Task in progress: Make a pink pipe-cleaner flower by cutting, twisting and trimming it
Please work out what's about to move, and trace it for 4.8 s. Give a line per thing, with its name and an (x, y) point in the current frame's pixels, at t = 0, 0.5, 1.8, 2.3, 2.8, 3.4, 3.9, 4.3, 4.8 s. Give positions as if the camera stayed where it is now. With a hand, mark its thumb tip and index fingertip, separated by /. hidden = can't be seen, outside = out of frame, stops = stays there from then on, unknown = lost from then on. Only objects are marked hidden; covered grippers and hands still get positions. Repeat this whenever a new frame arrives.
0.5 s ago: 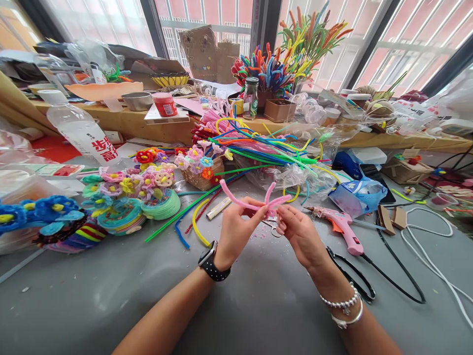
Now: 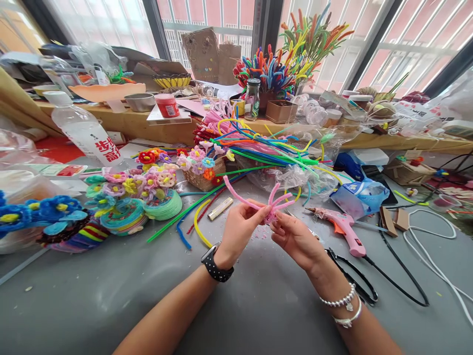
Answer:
left hand: (271, 208)/(270, 212) (270, 208)/(266, 204) (280, 229)/(276, 241) (274, 212)/(272, 215) (275, 215)/(275, 220) (270, 208)/(273, 210) (263, 203)/(265, 205) (268, 205)/(270, 208) (267, 205)/(270, 207)
right hand: (276, 213)/(276, 224) (275, 213)/(273, 217) (276, 213)/(284, 228) (283, 208)/(282, 207) (289, 207)/(290, 207) (283, 213)/(285, 206) (274, 221)/(273, 216) (282, 209)/(285, 207) (282, 211)/(281, 207)

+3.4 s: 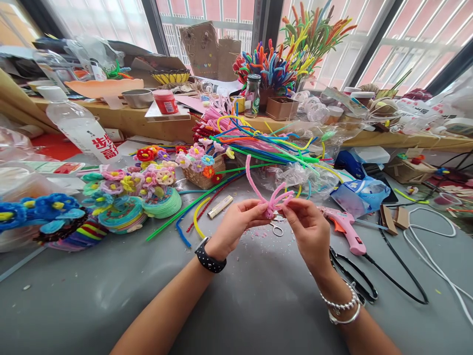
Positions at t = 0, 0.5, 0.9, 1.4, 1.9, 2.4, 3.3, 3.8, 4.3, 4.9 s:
right hand: (284, 211)/(286, 204) (275, 219)/(274, 214) (283, 208)/(286, 206) (283, 210)/(282, 205) (282, 211)/(284, 204) (280, 215)/(272, 210) (281, 214)/(273, 205) (276, 217)/(272, 216) (271, 213)/(274, 224) (280, 218)/(269, 212)

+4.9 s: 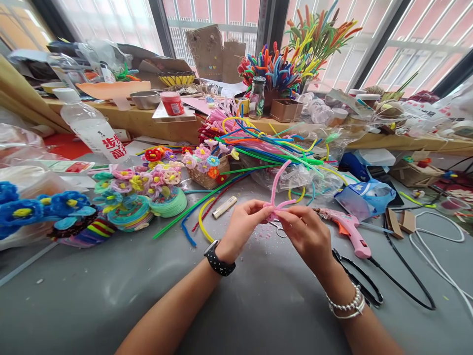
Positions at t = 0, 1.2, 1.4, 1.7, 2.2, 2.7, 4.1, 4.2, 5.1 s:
left hand: (276, 208)/(276, 211) (275, 215)/(279, 215) (272, 210)/(273, 210) (271, 205)/(270, 206) (270, 210)/(271, 212) (276, 219)/(278, 218) (278, 211)/(273, 216) (278, 211)/(272, 216) (275, 208)/(275, 212)
right hand: (285, 219)/(274, 213) (277, 216)/(284, 225) (278, 214)/(276, 219) (281, 216)/(276, 209) (277, 218)/(273, 218) (274, 216)/(278, 226) (281, 211)/(279, 222) (280, 214)/(278, 222) (287, 209)/(282, 217)

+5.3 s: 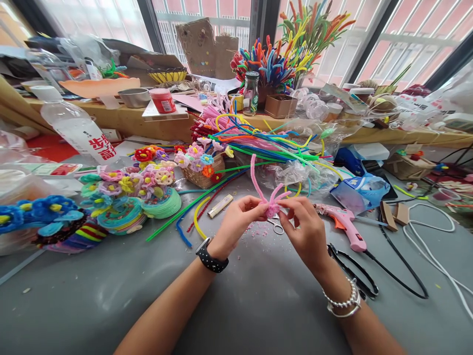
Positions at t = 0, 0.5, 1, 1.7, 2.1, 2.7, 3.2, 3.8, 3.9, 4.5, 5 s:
pink pipe-cleaner flower: (271, 206) (268, 207) (268, 206) (270, 204) (271, 205) (273, 211) (269, 216) (273, 214) (273, 211) (269, 205) (269, 203)
left hand: (270, 205)/(269, 209) (272, 207)/(265, 210) (271, 207)/(266, 212) (271, 205)/(267, 210) (271, 205)/(267, 210) (275, 210)/(271, 213) (280, 225)/(273, 218) (277, 217)/(274, 212) (275, 212)/(272, 210) (271, 204)/(264, 205) (268, 201)/(264, 201)
right hand: (282, 211)/(277, 205) (278, 213)/(274, 210) (277, 214)/(273, 212) (282, 204)/(280, 214) (276, 209)/(276, 214) (278, 206)/(277, 210) (276, 208)/(275, 216) (286, 204)/(284, 205) (288, 203)/(287, 205) (285, 200)/(284, 203) (279, 205)/(275, 202)

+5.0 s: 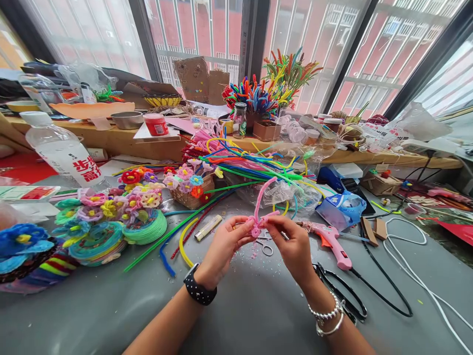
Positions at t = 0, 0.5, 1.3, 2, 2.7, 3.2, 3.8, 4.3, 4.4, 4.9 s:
left hand: (256, 223)/(253, 222) (251, 221)/(251, 222) (253, 223)/(250, 224) (261, 230)/(253, 230) (257, 227)/(250, 226) (256, 229)/(252, 229) (257, 229)/(255, 229) (258, 229)/(251, 227) (258, 229)/(252, 228) (256, 234)/(262, 235)
right hand: (266, 227)/(263, 223) (268, 226)/(260, 219) (267, 227)/(263, 224) (264, 229)/(267, 242) (266, 234)/(260, 229) (262, 233)/(260, 234) (266, 230)/(265, 237) (263, 236)/(257, 233) (263, 235)/(257, 233) (261, 230)/(263, 240)

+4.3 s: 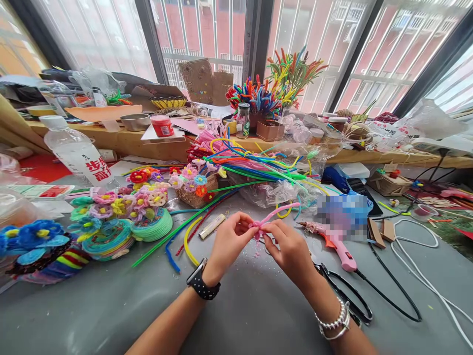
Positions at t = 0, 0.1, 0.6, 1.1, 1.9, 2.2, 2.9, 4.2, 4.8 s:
pink pipe-cleaner flower: (259, 225) (259, 225) (267, 226) (268, 227) (259, 225) (262, 226) (263, 225) (266, 231) (270, 240)
left hand: (261, 227)/(254, 225) (261, 227)/(255, 226) (259, 232)/(265, 233) (259, 233)/(267, 233) (260, 226)/(255, 225) (260, 229)/(258, 230) (263, 226)/(256, 225) (270, 238)/(261, 227) (273, 249)/(256, 233)
right hand: (266, 234)/(260, 231) (266, 233)/(260, 231) (264, 229)/(266, 238) (265, 231)/(269, 240) (267, 235)/(264, 235) (265, 234)/(263, 238) (271, 223)/(270, 232) (270, 226)/(271, 224) (273, 228)/(273, 235)

